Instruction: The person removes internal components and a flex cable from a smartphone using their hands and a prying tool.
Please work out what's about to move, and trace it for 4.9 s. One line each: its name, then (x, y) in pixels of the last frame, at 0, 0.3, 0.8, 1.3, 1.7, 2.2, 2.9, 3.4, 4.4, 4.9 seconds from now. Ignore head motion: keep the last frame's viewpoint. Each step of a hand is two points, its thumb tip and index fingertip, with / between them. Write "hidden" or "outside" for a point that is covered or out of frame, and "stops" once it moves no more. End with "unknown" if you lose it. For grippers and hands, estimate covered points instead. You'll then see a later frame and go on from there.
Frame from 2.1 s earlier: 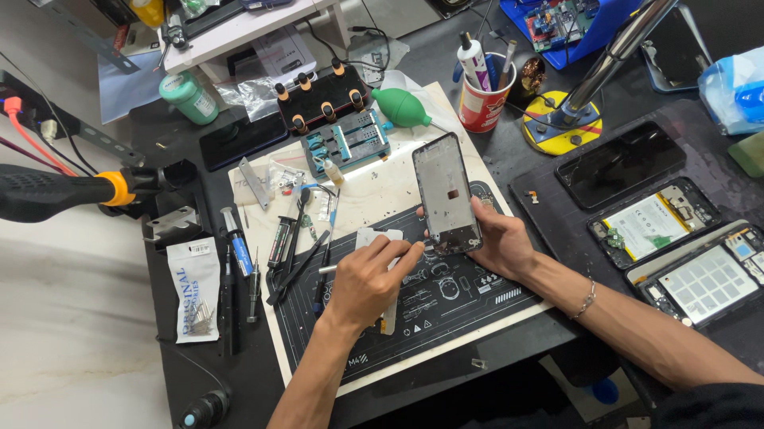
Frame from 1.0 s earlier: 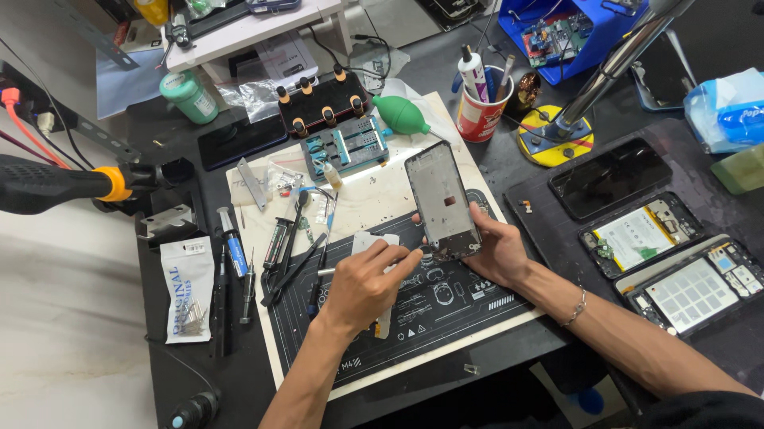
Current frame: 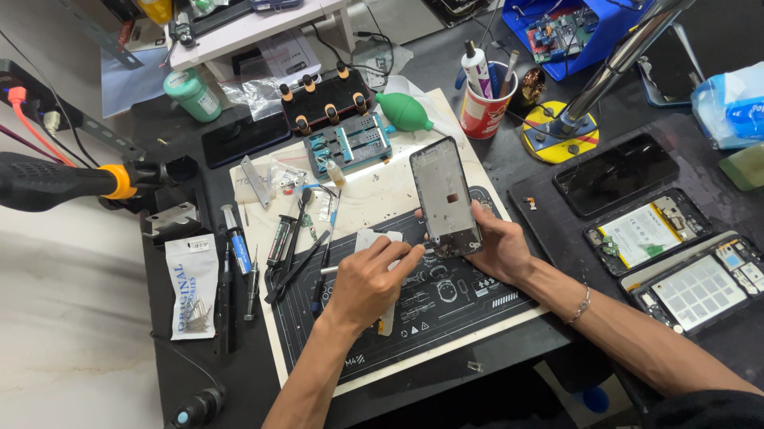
left hand: (398, 259)/(417, 247) (404, 259)/(417, 244) (396, 260)/(418, 247) (405, 256)/(415, 240) (399, 262)/(419, 248) (404, 263)/(415, 245) (402, 262)/(417, 243) (391, 254)/(400, 236) (404, 256)/(411, 238) (402, 253)/(402, 243)

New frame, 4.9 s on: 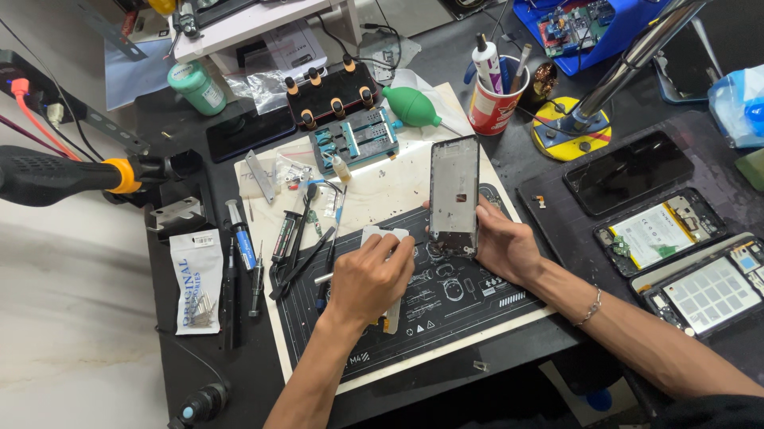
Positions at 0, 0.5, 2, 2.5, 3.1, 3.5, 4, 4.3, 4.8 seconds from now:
smartphone frame with grey inner plate: (454, 197) (455, 208) (455, 211) stops
thin metal prying tool: (366, 261) (374, 260) (377, 256) (377, 256) (378, 256) (381, 257) stops
right hand: (478, 209)/(445, 189) (481, 231)/(444, 190) (478, 236)/(439, 192) (476, 226)/(442, 190) (473, 241)/(439, 197) (474, 237)/(438, 200) (473, 230)/(439, 199) (477, 227)/(441, 196) (479, 225)/(439, 198)

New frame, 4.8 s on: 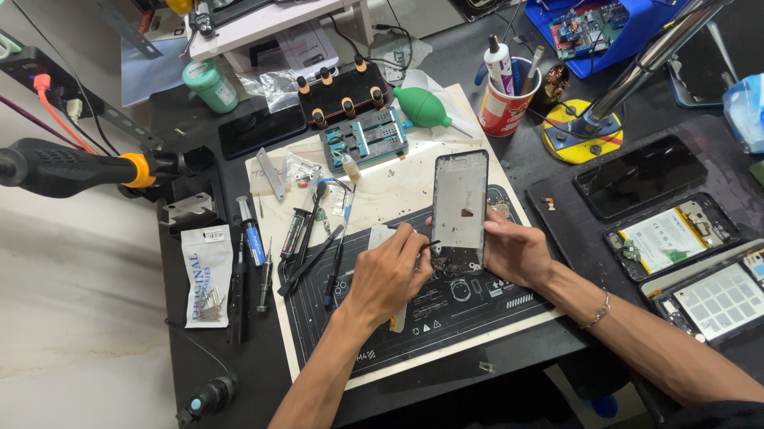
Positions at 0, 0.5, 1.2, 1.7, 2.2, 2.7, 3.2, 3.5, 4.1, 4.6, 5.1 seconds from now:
thin metal prying tool: (392, 259) (390, 257) (391, 258) (388, 254) (374, 249) (367, 245) (381, 260) stops
left hand: (425, 251)/(419, 248) (423, 252)/(417, 249) (425, 252)/(419, 248) (419, 245)/(414, 242) (406, 232)/(400, 234) (392, 225)/(386, 212) (421, 255)/(419, 247) (423, 253)/(421, 247) (423, 250)/(418, 246) (419, 251)/(418, 241) (417, 247)/(413, 249)
right hand: (488, 225)/(448, 198) (489, 223)/(448, 199) (491, 222)/(453, 193) (489, 228)/(450, 195) (485, 230)/(445, 205) (490, 228)/(446, 201) (487, 228)/(446, 204) (485, 229)/(445, 208) (480, 236)/(445, 216) (481, 235)/(446, 210) (473, 244)/(443, 217)

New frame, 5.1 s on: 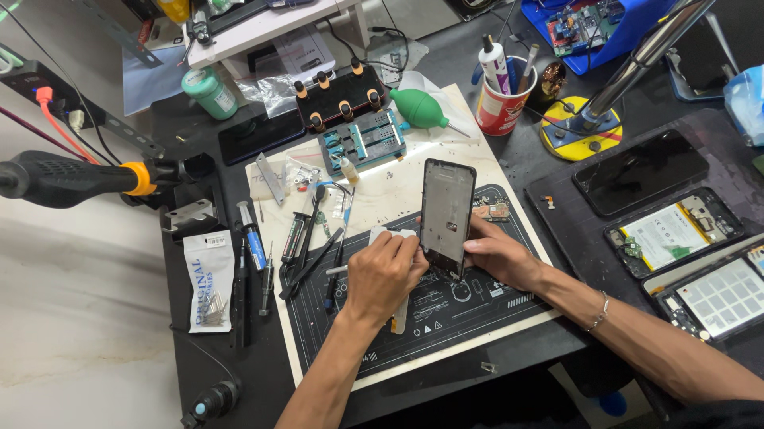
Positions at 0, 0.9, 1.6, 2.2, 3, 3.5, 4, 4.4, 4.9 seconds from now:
left hand: (415, 249)/(410, 251) (416, 254)/(417, 246) (413, 251)/(410, 256) (418, 253)/(418, 244) (417, 251)/(415, 246) (419, 247)/(413, 251) (408, 238)/(408, 233) (419, 243)/(413, 243) (418, 244)/(412, 246)
right hand: (471, 245)/(442, 218) (473, 243)/(438, 214) (471, 243)/(440, 220) (474, 240)/(440, 213) (478, 234)/(443, 213) (475, 236)/(437, 218) (481, 229)/(446, 207) (476, 240)/(443, 212) (476, 238)/(445, 213)

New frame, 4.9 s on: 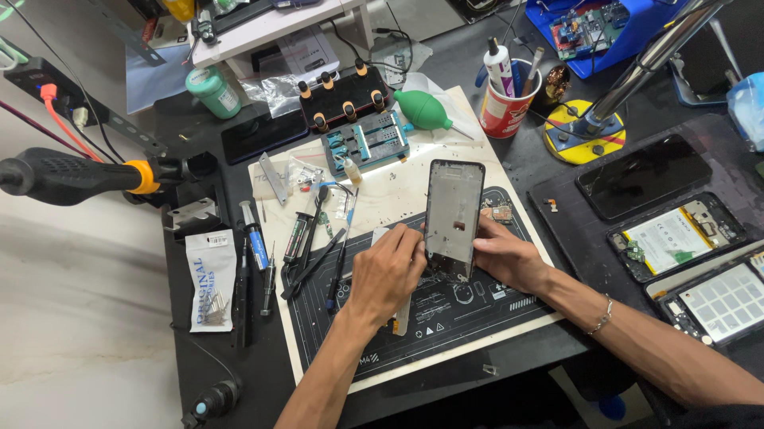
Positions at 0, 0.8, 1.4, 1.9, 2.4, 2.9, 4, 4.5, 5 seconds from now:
thin metal prying tool: (388, 260) (370, 251) (390, 262) (388, 261) (386, 264) (386, 264) (386, 263) stops
left hand: (420, 245)/(415, 248) (398, 228)/(392, 236) (423, 254)/(418, 253) (424, 250)/(417, 249) (423, 249)/(415, 252) (425, 251)/(419, 250) (422, 245)/(416, 248) stops
right hand: (479, 240)/(448, 215) (485, 235)/(445, 214) (483, 240)/(445, 213) (479, 240)/(448, 215) (479, 242)/(444, 217) (479, 245)/(447, 218) (479, 248)/(448, 221) (475, 257)/(448, 227) (475, 253)/(451, 221)

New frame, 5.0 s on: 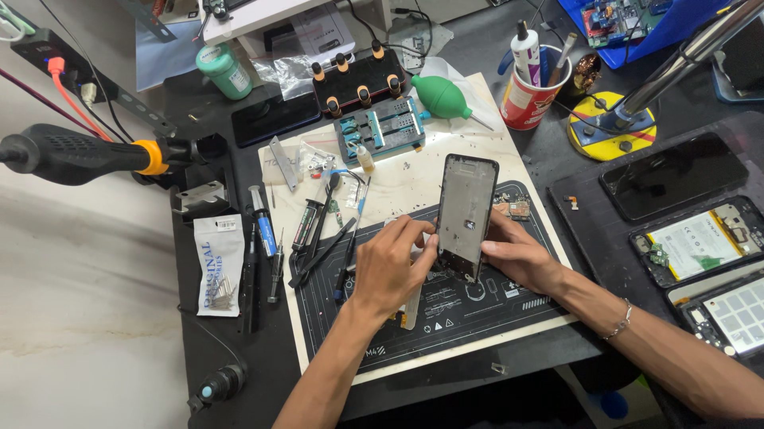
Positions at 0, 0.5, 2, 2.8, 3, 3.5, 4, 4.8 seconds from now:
right hand: (490, 246)/(465, 212) (491, 248)/(463, 216) (498, 233)/(460, 213) (501, 234)/(465, 211) (499, 237)/(465, 214) (493, 242)/(462, 214) (502, 234)/(463, 210) (500, 237)/(463, 211)

